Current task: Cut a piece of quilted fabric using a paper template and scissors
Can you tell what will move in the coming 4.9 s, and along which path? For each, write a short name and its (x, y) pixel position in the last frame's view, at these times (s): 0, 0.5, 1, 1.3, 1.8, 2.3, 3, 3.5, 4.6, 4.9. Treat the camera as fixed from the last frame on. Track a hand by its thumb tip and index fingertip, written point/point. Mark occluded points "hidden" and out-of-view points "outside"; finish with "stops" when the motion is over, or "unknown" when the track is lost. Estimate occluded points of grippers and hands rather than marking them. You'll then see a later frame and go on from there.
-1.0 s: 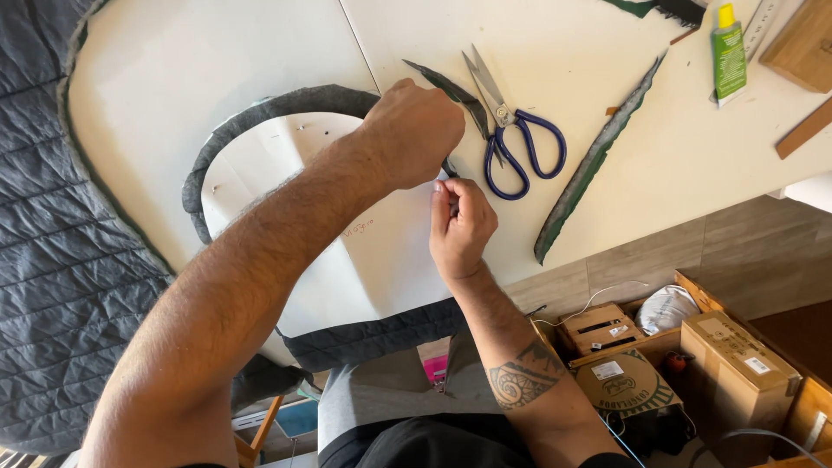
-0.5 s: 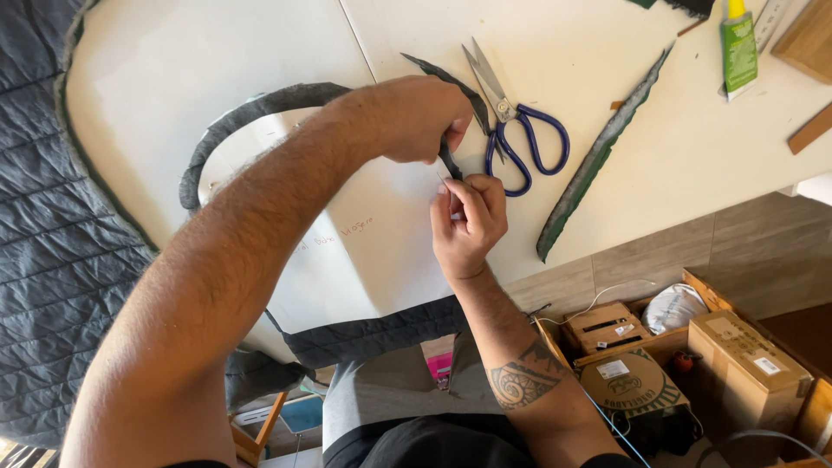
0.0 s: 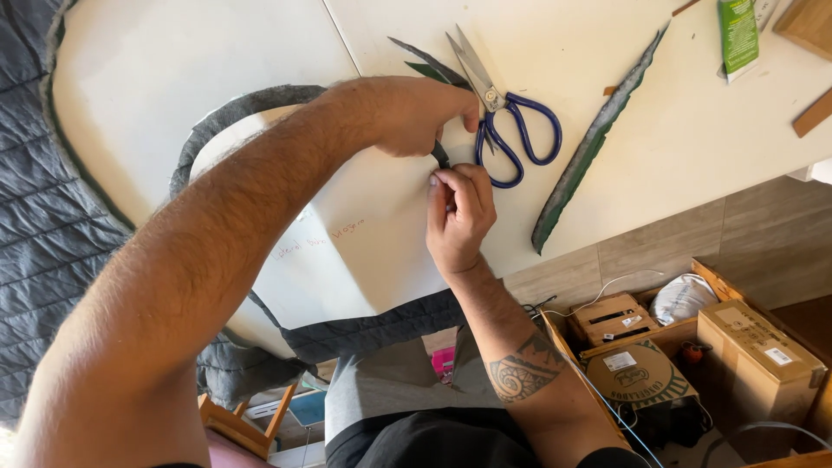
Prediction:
blue-handled scissors: (494, 101) (494, 101) (513, 107) (566, 124) (611, 301) (532, 346) (507, 334) (512, 342) (517, 343) (524, 340)
white paper template: (318, 224) (318, 224) (313, 220) (302, 233) (309, 244) (309, 244) (373, 273) (388, 281) (389, 287) (393, 288)
dark gray quilted fabric: (316, 231) (316, 231) (324, 233) (310, 246) (314, 256) (314, 256) (371, 283) (384, 288) (383, 294) (387, 296)
short gray-green fabric scrap: (442, 72) (442, 72) (442, 72) (442, 72) (537, 85) (530, 108) hidden hidden hidden hidden
left hand: (410, 133)/(466, 132) (410, 108)/(425, 113) (458, 220)/(392, 157) (452, 269)/(409, 208) (549, 151)/(546, 97) (367, 357)/(330, 373) (422, 366)/(406, 352) (433, 369)/(419, 358) (432, 385)/(405, 360) (431, 389)/(402, 363)
right hand: (440, 176)/(436, 175) (444, 175)/(445, 171) (520, 153)/(539, 90) (562, 183)/(576, 111) (593, 318)/(589, 276) (523, 352)/(519, 320) (497, 336)/(496, 315) (503, 350)/(491, 346) (505, 347)/(507, 349) (509, 341)/(511, 341)

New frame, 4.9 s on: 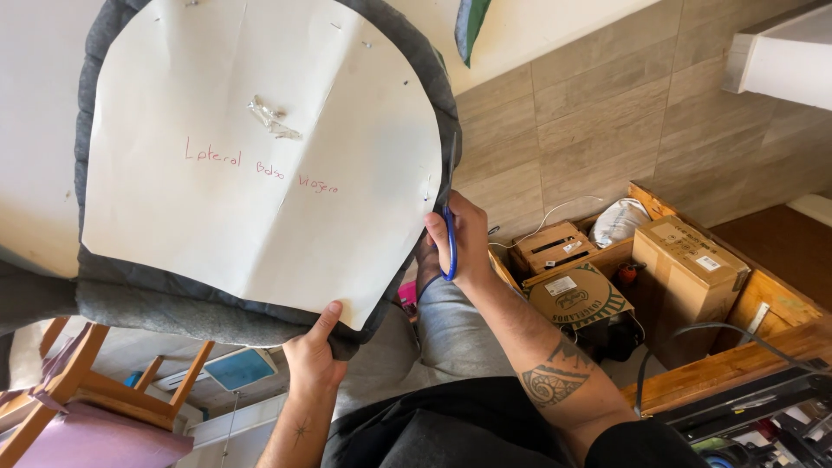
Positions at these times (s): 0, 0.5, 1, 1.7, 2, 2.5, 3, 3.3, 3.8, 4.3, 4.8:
blue-handled scissors: (449, 211) (450, 214) (458, 210) (461, 213) (459, 214) (466, 235) (455, 209) (462, 212) (464, 220) stops
white paper template: (266, 162) (261, 165) (266, 175) (263, 186) (258, 189) (258, 197) (258, 201) (262, 203) (278, 218) (281, 224) (282, 229)
dark gray quilted fabric: (261, 177) (255, 179) (256, 187) (248, 197) (244, 200) (240, 207) (240, 210) (242, 213) (254, 228) (255, 232) (256, 236)
left hand: (335, 305)/(299, 279) (324, 306)/(284, 278) (316, 315)/(279, 282) (300, 322)/(267, 289) (290, 324)/(259, 287) (279, 324)/(252, 295) (276, 329)/(246, 291) (273, 330)/(244, 292) (267, 334)/(245, 293) (252, 332)/(229, 287) (244, 332)/(219, 287)
right hand: (428, 215)/(435, 227) (432, 225)/(441, 241) (440, 218)/(451, 227) (445, 221)/(458, 227) (441, 226)/(454, 232) (450, 245)/(444, 230) (438, 221)/(445, 220) (444, 225)/(461, 231) (445, 230)/(461, 231) (448, 239)/(468, 241) (443, 239)/(457, 239)

